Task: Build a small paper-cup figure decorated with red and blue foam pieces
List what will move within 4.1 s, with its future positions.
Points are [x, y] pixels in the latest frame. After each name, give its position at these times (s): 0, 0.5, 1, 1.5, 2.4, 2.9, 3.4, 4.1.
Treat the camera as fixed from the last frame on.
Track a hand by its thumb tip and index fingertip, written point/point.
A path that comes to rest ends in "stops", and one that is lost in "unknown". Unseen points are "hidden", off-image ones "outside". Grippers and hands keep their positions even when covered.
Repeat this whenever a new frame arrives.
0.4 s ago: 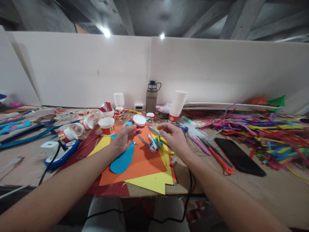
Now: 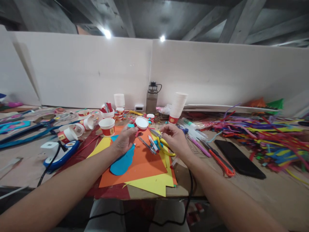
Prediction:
left hand: [139, 127]/[139, 118] [141, 130]/[141, 117] stops

